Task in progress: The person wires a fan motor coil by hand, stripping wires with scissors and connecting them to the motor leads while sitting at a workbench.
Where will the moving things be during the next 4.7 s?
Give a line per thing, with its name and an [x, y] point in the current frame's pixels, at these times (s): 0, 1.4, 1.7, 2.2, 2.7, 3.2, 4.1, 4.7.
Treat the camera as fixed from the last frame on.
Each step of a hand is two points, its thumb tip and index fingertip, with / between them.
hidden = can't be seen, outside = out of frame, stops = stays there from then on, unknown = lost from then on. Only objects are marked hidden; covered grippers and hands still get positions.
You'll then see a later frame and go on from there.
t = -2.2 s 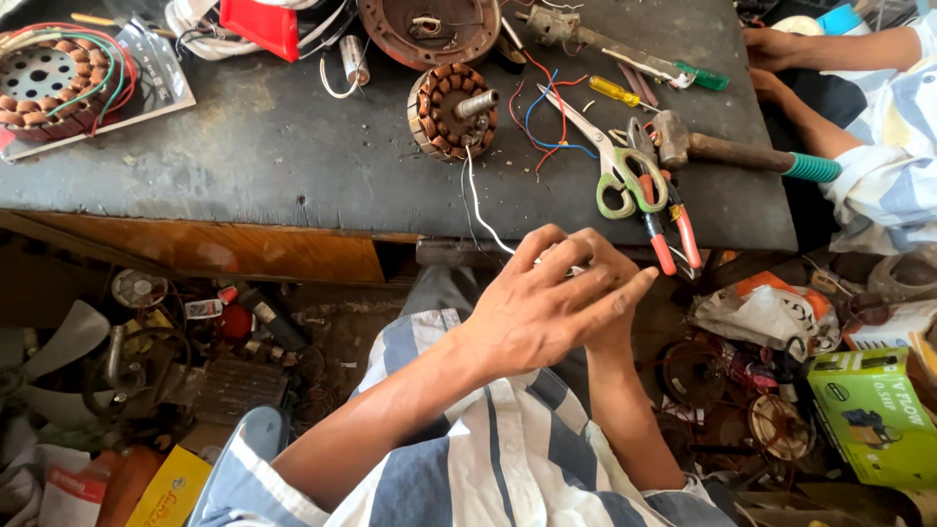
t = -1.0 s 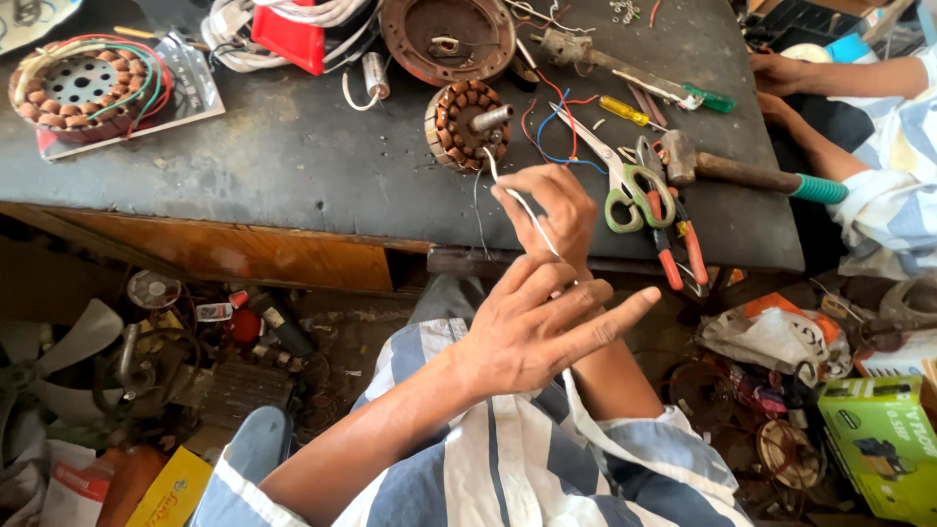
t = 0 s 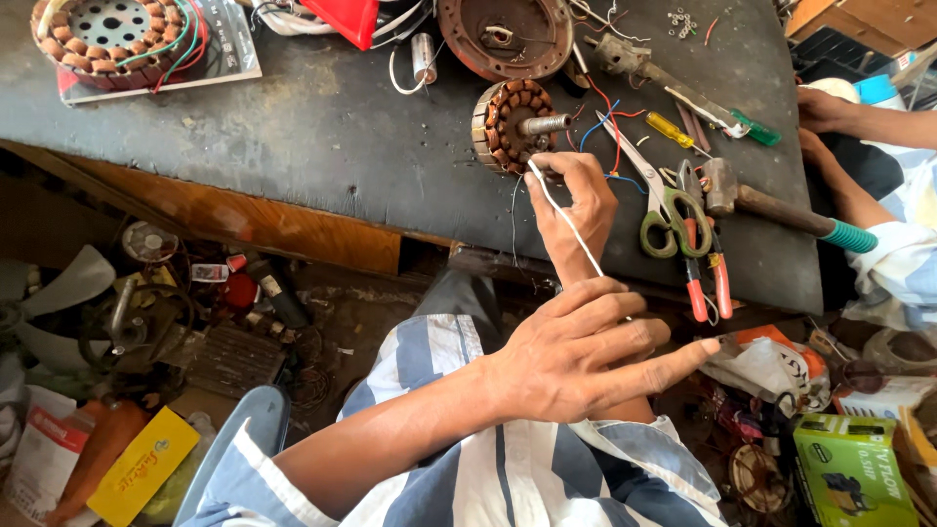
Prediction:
left hand: [650, 370]/[714, 344] [644, 392]/[694, 346] [642, 371]/[701, 349] [650, 385]/[704, 347] [637, 411]/[694, 351] [530, 400]/[575, 370] [532, 320]/[539, 308] [535, 315]/[573, 301]
right hand: [529, 175]/[541, 161] [528, 174]/[536, 164] [527, 175]/[535, 165] [524, 175]/[538, 168] [545, 198]/[553, 181] [651, 199]/[660, 186] [677, 140]/[681, 137] [674, 149]/[673, 136]

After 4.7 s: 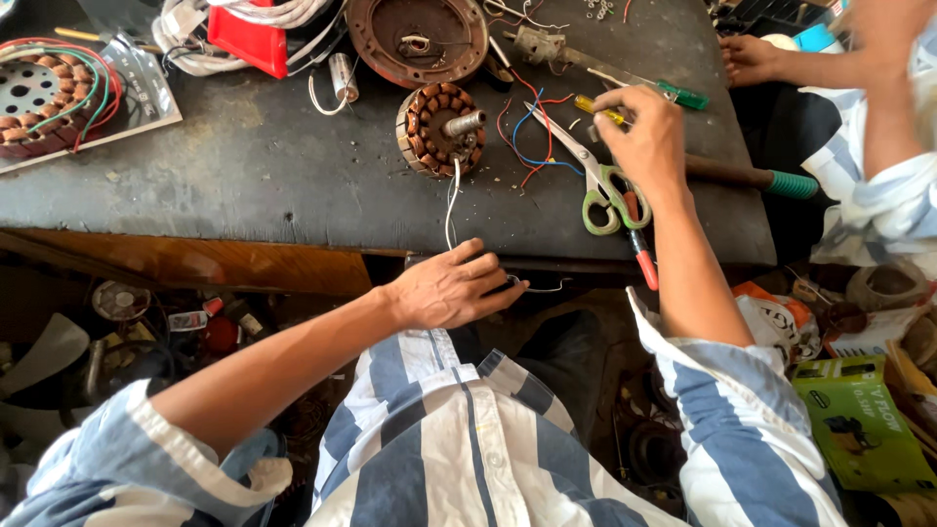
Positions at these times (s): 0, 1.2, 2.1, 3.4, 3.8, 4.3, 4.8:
short white insulating sleeve: [615, 117] hidden [633, 277] [595, 273] [592, 276] [576, 288] [539, 241]
left hand: [488, 304]/[523, 284] [575, 282]/[590, 252] [577, 281]/[580, 266] [565, 279]/[568, 260] [562, 281]/[584, 234] [591, 334]/[647, 293] [587, 344]/[638, 301]
right hand: [599, 122]/[595, 110] [592, 274]/[604, 263] [617, 282]/[654, 259] [585, 279]/[628, 247] [575, 282]/[632, 237] [566, 287]/[683, 259] [541, 254]/[621, 193]

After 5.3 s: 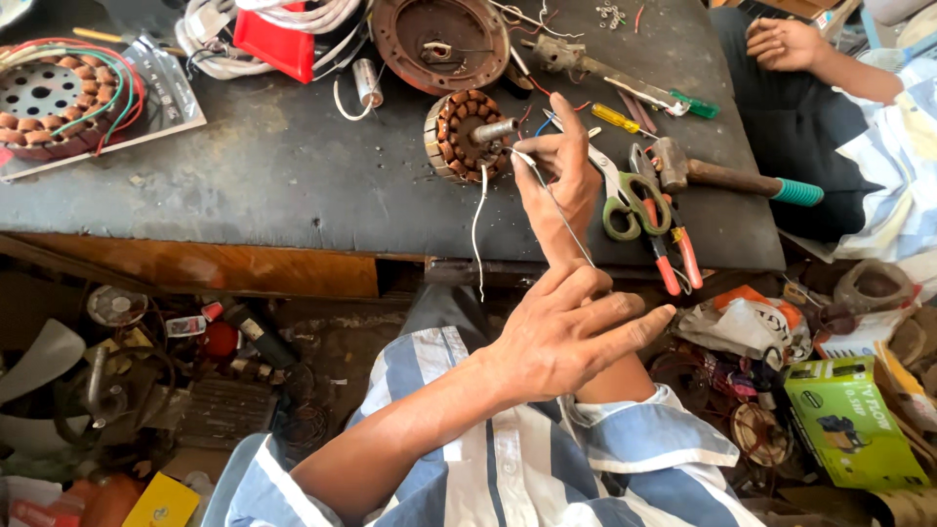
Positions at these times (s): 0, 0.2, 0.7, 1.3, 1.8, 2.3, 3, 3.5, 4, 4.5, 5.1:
red and blue wires: [549, 120] [549, 120] [549, 120] [549, 120] [549, 120] [549, 120] [549, 120] [549, 120] [552, 125] [635, 64] [701, 62]
short white insulating sleeve: [524, 158] [510, 156] [503, 149] [501, 148] [500, 147] [503, 152] [508, 159] stops
left hand: [622, 345]/[673, 308] [627, 345]/[677, 309] [627, 362]/[671, 310] [625, 360]/[666, 309] [615, 358]/[664, 306] [471, 250]/[500, 219] [504, 283]/[523, 268] [504, 243]/[513, 217] [474, 222]/[478, 201] [472, 227]/[478, 203] [553, 267]/[554, 204]
right hand: [514, 156]/[561, 97] [501, 153]/[534, 94] [498, 150]/[510, 134] [498, 153]/[513, 126] [501, 152]/[516, 132] [494, 163]/[488, 147] [517, 206]/[514, 174] [555, 207]/[545, 193] [554, 159]/[562, 133] [636, 69]/[630, 59] [723, 72]/[726, 45]

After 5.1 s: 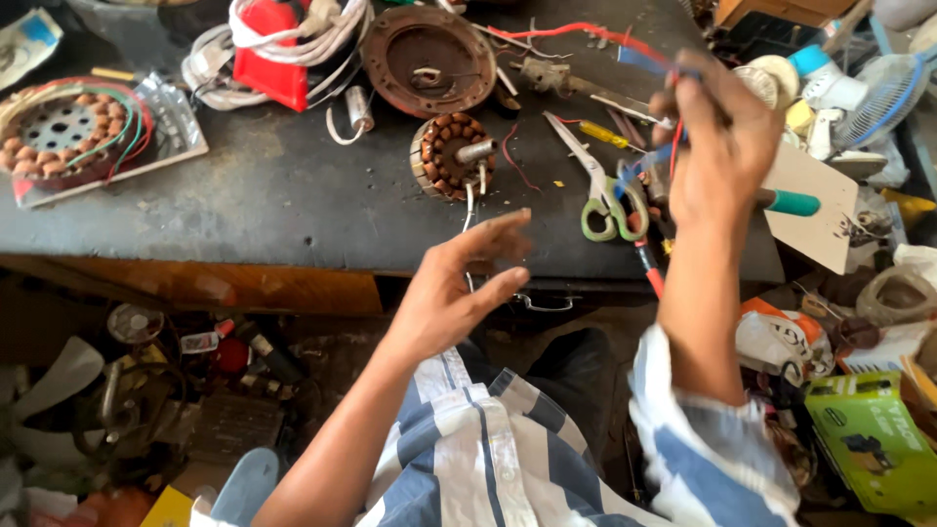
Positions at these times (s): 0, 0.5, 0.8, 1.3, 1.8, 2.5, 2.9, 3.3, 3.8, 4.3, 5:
red and blue wires: [669, 73] [539, 255] [538, 266] [503, 255] [466, 230] [465, 255] [511, 310] [426, 291] hidden hidden [514, 288]
left hand: [524, 276]/[525, 215] [529, 250]/[560, 245] [535, 256]/[563, 257] [487, 221]/[513, 222] [439, 196]/[460, 200] [388, 180]/[402, 178] [486, 270]/[484, 197] [551, 328]/[554, 310] [546, 312]/[548, 323] [539, 288]/[537, 308] [515, 259]/[520, 265]
right hand: [685, 82]/[687, 56] [561, 275]/[555, 254] [547, 291]/[536, 279] [544, 307]/[534, 284] [538, 295]/[542, 293] [561, 296]/[567, 285] [555, 317]/[559, 304] [560, 322]/[566, 309] [553, 316]/[558, 304] [546, 297]/[559, 288] [613, 210]/[622, 177]

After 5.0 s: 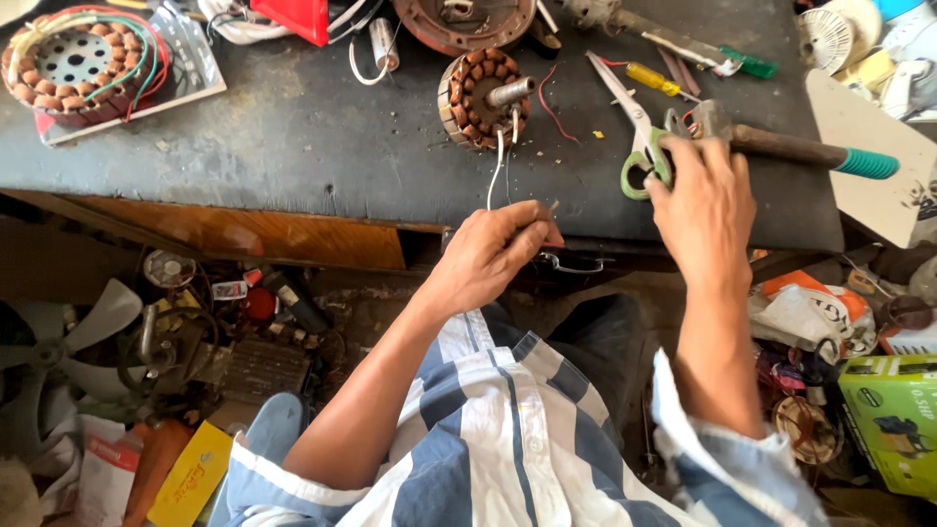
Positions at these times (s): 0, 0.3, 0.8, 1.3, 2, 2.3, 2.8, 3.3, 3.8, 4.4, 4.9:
green-handled scissors: [643, 133] [651, 139] [624, 320] [618, 352] [667, 193] [623, 154] stops
red and blue wires: [545, 255] [544, 254] [569, 287] [583, 313] [523, 272] [496, 272] [494, 228] [466, 159] stops
left hand: [548, 224]/[553, 230] [545, 221]/[553, 237] [578, 254]/[588, 262] [582, 287]/[586, 295] [544, 243]/[552, 255] [522, 227]/[530, 245] [501, 213]/[512, 204] [476, 152]/[460, 134] stops
right hand: [660, 175]/[675, 138] [655, 173]/[679, 118] [619, 391]/[610, 311] [604, 403]/[605, 331] [654, 232]/[695, 168] [611, 199]/[616, 162] [522, 218]/[525, 198] [495, 144]/[494, 131] [498, 156]/[500, 134] [503, 152]/[500, 138] [498, 146]/[504, 139]

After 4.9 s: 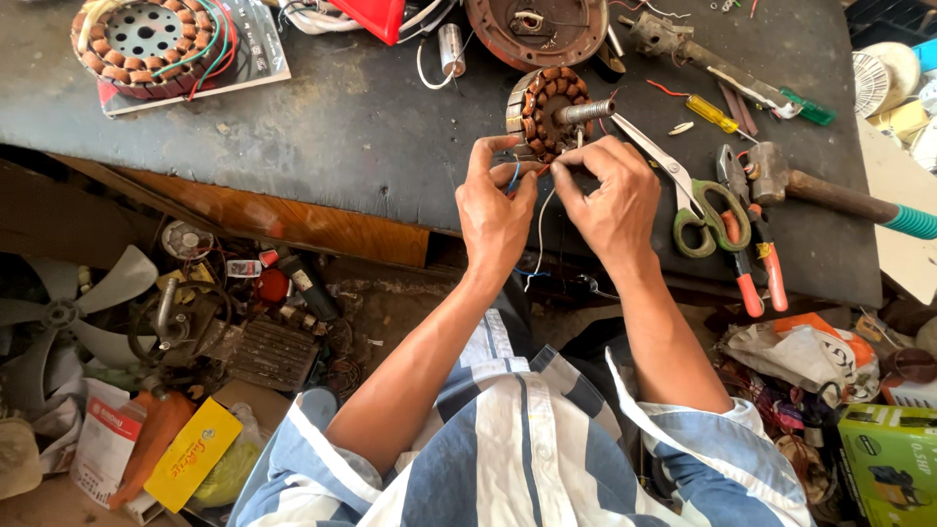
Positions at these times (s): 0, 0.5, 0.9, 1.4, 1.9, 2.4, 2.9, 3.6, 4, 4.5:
red and blue wires: [521, 176] [519, 172] [524, 178] [533, 169] [530, 165] [529, 168] [533, 162] [541, 158] [540, 159] [535, 265]
left hand: [529, 173]/[513, 143] [531, 168]/[516, 142] [537, 167]/[522, 132] [546, 162]/[530, 116] [540, 160]/[514, 90] [552, 158]/[522, 87] [552, 152]/[520, 85] [553, 154]/[535, 86] [552, 155]/[538, 87] [550, 160]/[546, 88]
right hand: [556, 166]/[564, 160] [556, 157]/[555, 165] [560, 151]/[560, 163] [572, 158]/[573, 146] [560, 163]/[561, 141] [568, 153]/[576, 142] [569, 153]/[580, 144] [566, 154]/[572, 150] [570, 153]/[577, 143] [563, 148]/[576, 136]

